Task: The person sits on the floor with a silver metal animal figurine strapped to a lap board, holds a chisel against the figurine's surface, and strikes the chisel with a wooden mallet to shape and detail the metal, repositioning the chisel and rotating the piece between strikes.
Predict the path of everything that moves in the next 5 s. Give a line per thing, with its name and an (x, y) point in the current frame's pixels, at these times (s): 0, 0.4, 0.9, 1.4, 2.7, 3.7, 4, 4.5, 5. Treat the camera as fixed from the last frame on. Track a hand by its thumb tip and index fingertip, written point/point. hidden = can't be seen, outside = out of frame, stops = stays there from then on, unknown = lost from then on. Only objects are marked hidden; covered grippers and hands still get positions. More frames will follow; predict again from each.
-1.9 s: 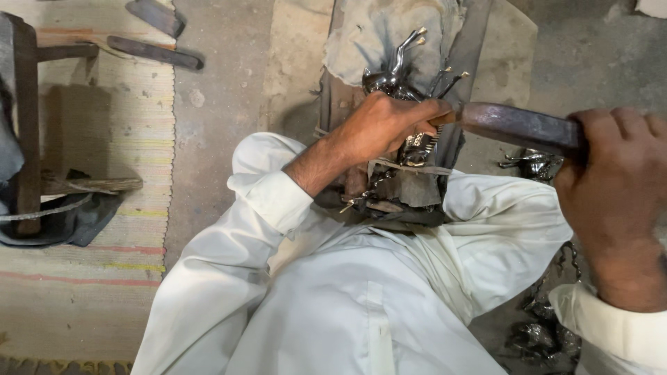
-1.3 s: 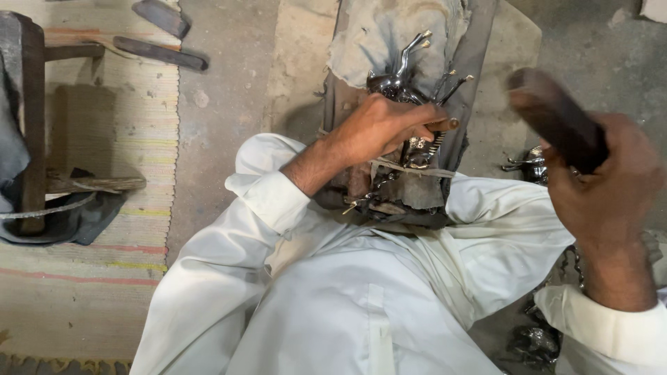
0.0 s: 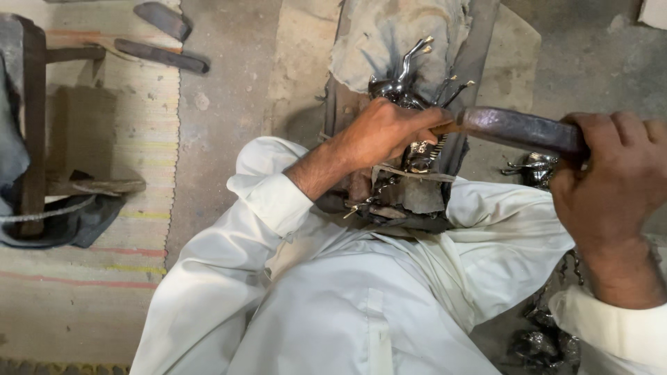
dark wooden mallet stick: (571, 141) (578, 138) (612, 154) (578, 144) (490, 207) (470, 203) (494, 187) (532, 97) (549, 29)
small brown chisel: (440, 129) (440, 125) (433, 136) (434, 136) (335, 106) (409, 68) (401, 75) (396, 94) (400, 94)
left hand: (410, 137)/(442, 115) (411, 133)/(444, 111) (406, 144)/(434, 121) (411, 141)/(436, 123) (347, 120)/(341, 99) (418, 91)/(411, 60) (413, 92)/(402, 66) (414, 105)/(393, 92) (416, 103)/(394, 98)
right hand: (581, 160)/(577, 132) (580, 160)/(580, 138) (566, 163)/(565, 143) (579, 167)/(572, 148) (476, 196)/(473, 195) (454, 197)/(448, 190) (486, 182)/(475, 173) (512, 115)/(534, 96) (539, 44)/(535, 17)

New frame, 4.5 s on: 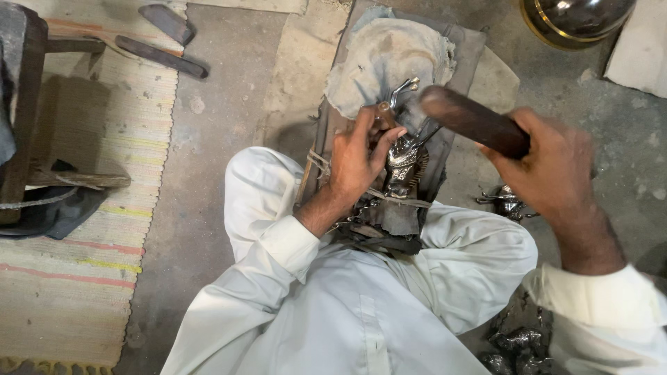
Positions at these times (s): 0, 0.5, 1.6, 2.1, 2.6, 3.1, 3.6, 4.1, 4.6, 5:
dark wooden mallet stick: (505, 135) (521, 81) (529, 65) (531, 77) (539, 81) (535, 93) (538, 85) (560, 68) (548, 111) (543, 125)
small brown chisel: (385, 119) (388, 120) (392, 118) (389, 115) (396, 122) (397, 121) (399, 123) (399, 124) (396, 107) (418, 126)
left hand: (400, 131)/(382, 117) (402, 129)/(382, 123) (404, 130)/(388, 116) (400, 131)/(385, 116) (405, 139)/(396, 116) (407, 135)/(393, 119) (405, 136)/(399, 111) (409, 138)/(402, 110) (401, 122)/(396, 90) (416, 143)/(420, 111)
right hand: (488, 150)/(507, 134) (512, 92)/(509, 69) (519, 84)/(524, 63) (533, 88)/(529, 70) (534, 98)/(538, 84) (538, 106)/(534, 83) (528, 104)/(538, 88) (550, 97)/(558, 80) (548, 120)/(554, 110) (533, 131)/(542, 123)

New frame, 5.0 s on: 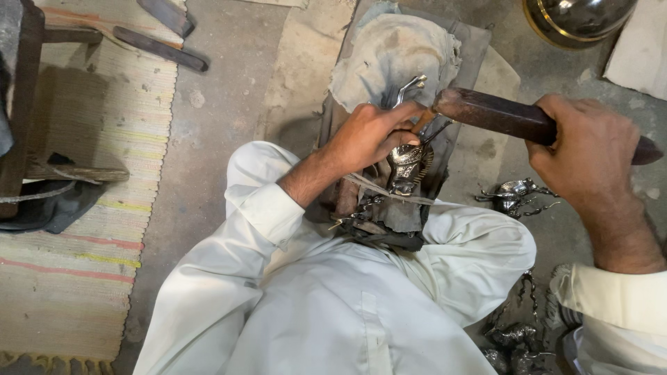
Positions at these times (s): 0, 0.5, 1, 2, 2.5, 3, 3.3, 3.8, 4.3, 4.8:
dark wooden mallet stick: (544, 125) (541, 118) (549, 115) (534, 143) (585, 135) (534, 148) (586, 133) (543, 152) (537, 168) (468, 231)
small brown chisel: (421, 124) (420, 125) (421, 126) (422, 130) (421, 137) (425, 136) (425, 137) (426, 137) (427, 144) (313, 119)
left hand: (418, 140)/(423, 109) (417, 141)/(416, 115) (417, 140)/(420, 112) (413, 145)/(424, 120) (416, 147)/(429, 122) (418, 146)/(431, 122) (419, 147)/(431, 123) (416, 146)/(429, 126) (410, 150)/(433, 133) (324, 131)/(320, 116)
right hand: (534, 130)/(543, 123) (532, 124)/(546, 118) (527, 126)/(548, 113) (524, 154)/(538, 140) (544, 138)/(570, 139) (540, 158)/(546, 150) (534, 152)/(547, 143) (539, 161)/(545, 149) (529, 174)/(539, 162) (446, 229)/(451, 224)

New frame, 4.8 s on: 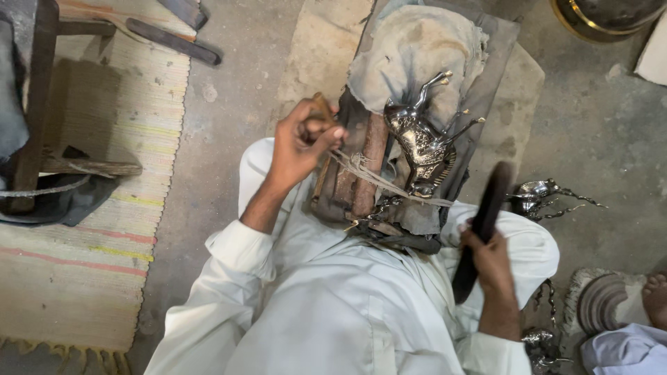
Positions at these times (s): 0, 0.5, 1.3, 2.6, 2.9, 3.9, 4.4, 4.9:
dark wooden mallet stick: (483, 231) (454, 252) (509, 191) (570, 81) (575, 73) (553, 117) (570, 114) (574, 101)
small brown chisel: (327, 115) (357, 108) (423, 100) (425, 99) (423, 102) (443, 105) stops
left hand: (338, 127)/(335, 112) (366, 126)/(363, 102) (427, 118)/(425, 88) (425, 118)/(425, 85) (425, 118)/(425, 87) (434, 123)/(448, 92) stops
right hand: (459, 229)/(464, 224) (439, 236)/(440, 223) (487, 206)/(493, 187) (562, 93)/(574, 69) (563, 100)/(574, 68) (533, 134)/(551, 109) (559, 120)/(571, 105) (560, 121)/(581, 103)

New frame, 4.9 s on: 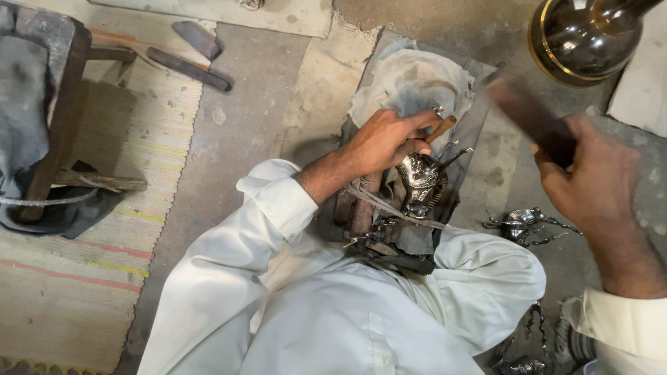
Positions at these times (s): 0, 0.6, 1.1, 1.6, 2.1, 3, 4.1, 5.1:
dark wooden mallet stick: (552, 135) (557, 147) (556, 142) (555, 147) (515, 184) (532, 157) (543, 162) (528, 177)
small brown chisel: (436, 133) (436, 132) (435, 132) (425, 103) (447, 129) (446, 131) stops
left hand: (429, 148)/(436, 122) (428, 148)/(435, 122) (425, 146)/(437, 119) (428, 127)/(432, 101) (439, 151)/(448, 121) (438, 150)/(444, 123) (436, 152)/(455, 124) (438, 153)/(452, 130)
right hand: (541, 152)/(558, 137) (548, 157)/(559, 136) (548, 150)/(571, 139) (524, 169)/(546, 161) (491, 201)/(508, 194) (519, 159)/(535, 144) (535, 158)/(549, 158) (501, 190)/(516, 178)

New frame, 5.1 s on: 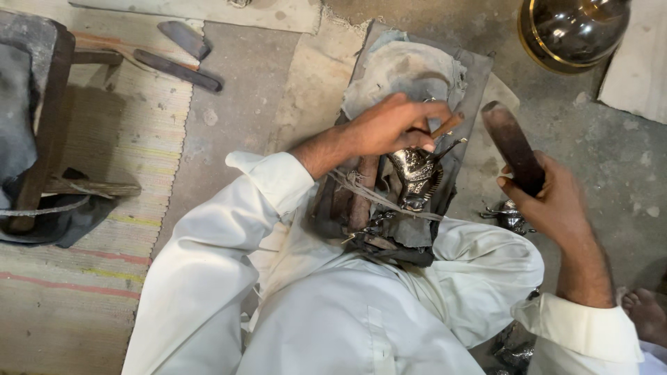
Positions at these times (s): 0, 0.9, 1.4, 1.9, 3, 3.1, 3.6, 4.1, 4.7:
dark wooden mallet stick: (523, 167) (533, 146) (506, 160) (539, 148) (548, 158) (582, 136) (510, 183) (522, 192) (535, 193)
small brown chisel: (442, 128) (438, 128) (435, 129) (437, 130) (443, 134) (441, 131) (451, 142) (450, 152) (450, 153)
left hand: (433, 146)/(447, 122) (428, 144)/(439, 119) (425, 144)/(438, 120) (427, 147)/(439, 122) (430, 149)/(451, 124) (431, 147)/(448, 121) (435, 162)/(455, 136) (435, 167)/(457, 147) (434, 170)/(454, 147)
right hand: (497, 180)/(511, 168) (500, 161)/(515, 154) (489, 168)/(507, 161) (532, 155)/(544, 146) (543, 162)/(557, 153) (545, 156)/(564, 154) (488, 198)/(499, 187) (514, 200)/(531, 188) (518, 196)/(538, 186)

